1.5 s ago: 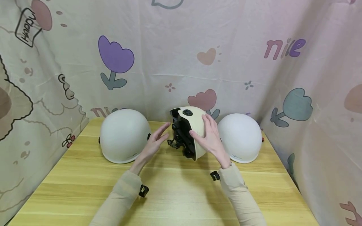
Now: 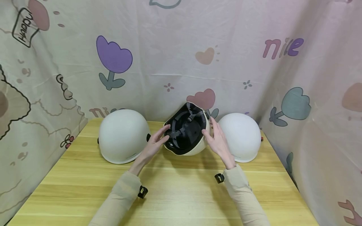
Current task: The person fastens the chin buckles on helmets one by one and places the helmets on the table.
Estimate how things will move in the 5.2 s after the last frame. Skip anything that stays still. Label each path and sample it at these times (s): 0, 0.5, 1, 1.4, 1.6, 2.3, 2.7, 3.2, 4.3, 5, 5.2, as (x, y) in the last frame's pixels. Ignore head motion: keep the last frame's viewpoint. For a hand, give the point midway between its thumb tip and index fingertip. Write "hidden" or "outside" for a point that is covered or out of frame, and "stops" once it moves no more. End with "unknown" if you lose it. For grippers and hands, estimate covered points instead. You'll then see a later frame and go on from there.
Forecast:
cream helmet with black lining: (187, 130) (189, 132) (186, 136) (185, 138) (184, 139) (184, 140) stops
left hand: (165, 130) (162, 136) (158, 137) (157, 135) (157, 134) (157, 136) stops
right hand: (204, 123) (205, 124) (204, 129) (203, 133) (202, 135) (201, 137) (194, 139) (192, 141) (195, 138) (193, 139) (192, 139)

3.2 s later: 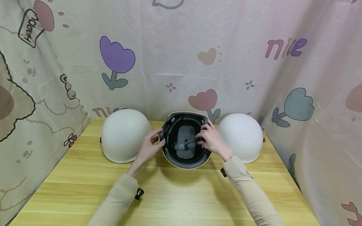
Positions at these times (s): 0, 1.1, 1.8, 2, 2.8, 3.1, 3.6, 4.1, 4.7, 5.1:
right hand: (193, 141) (197, 138) (195, 139) (194, 139) (193, 134) (193, 135) (194, 134) (196, 136) (191, 136) (191, 138)

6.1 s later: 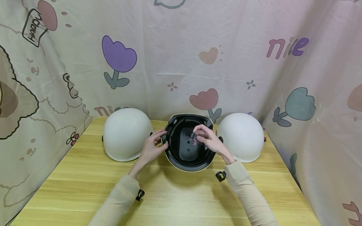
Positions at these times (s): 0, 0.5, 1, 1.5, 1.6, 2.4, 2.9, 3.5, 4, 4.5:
left hand: (163, 139) (163, 139) (163, 139) (163, 145) (162, 145) (164, 142) (159, 134) (169, 138) (179, 137) (181, 140)

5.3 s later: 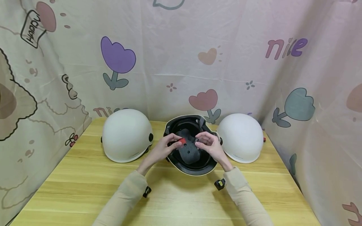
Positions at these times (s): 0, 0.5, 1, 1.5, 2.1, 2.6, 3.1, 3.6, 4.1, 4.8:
left hand: (178, 143) (177, 144) (178, 146) (178, 147) (179, 149) (178, 150) (178, 150) (178, 150) stops
right hand: (192, 142) (192, 144) (191, 143) (190, 145) (187, 145) stops

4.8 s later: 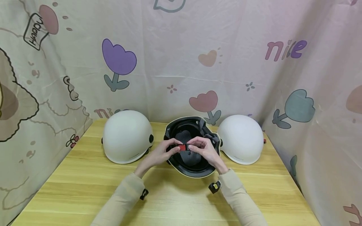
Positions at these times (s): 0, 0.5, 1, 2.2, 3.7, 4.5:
left hand: (178, 148) (177, 147) (174, 148) (164, 151) (159, 147) (161, 146)
right hand: (185, 147) (185, 146) (186, 145) (183, 152) (168, 155) (169, 149)

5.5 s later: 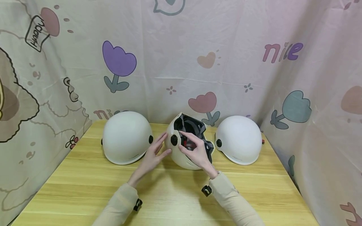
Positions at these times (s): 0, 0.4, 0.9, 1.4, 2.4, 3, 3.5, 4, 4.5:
right hand: (176, 140) (184, 134) (186, 133) (191, 129) (202, 124) (203, 123) (207, 121) (209, 121) (210, 122)

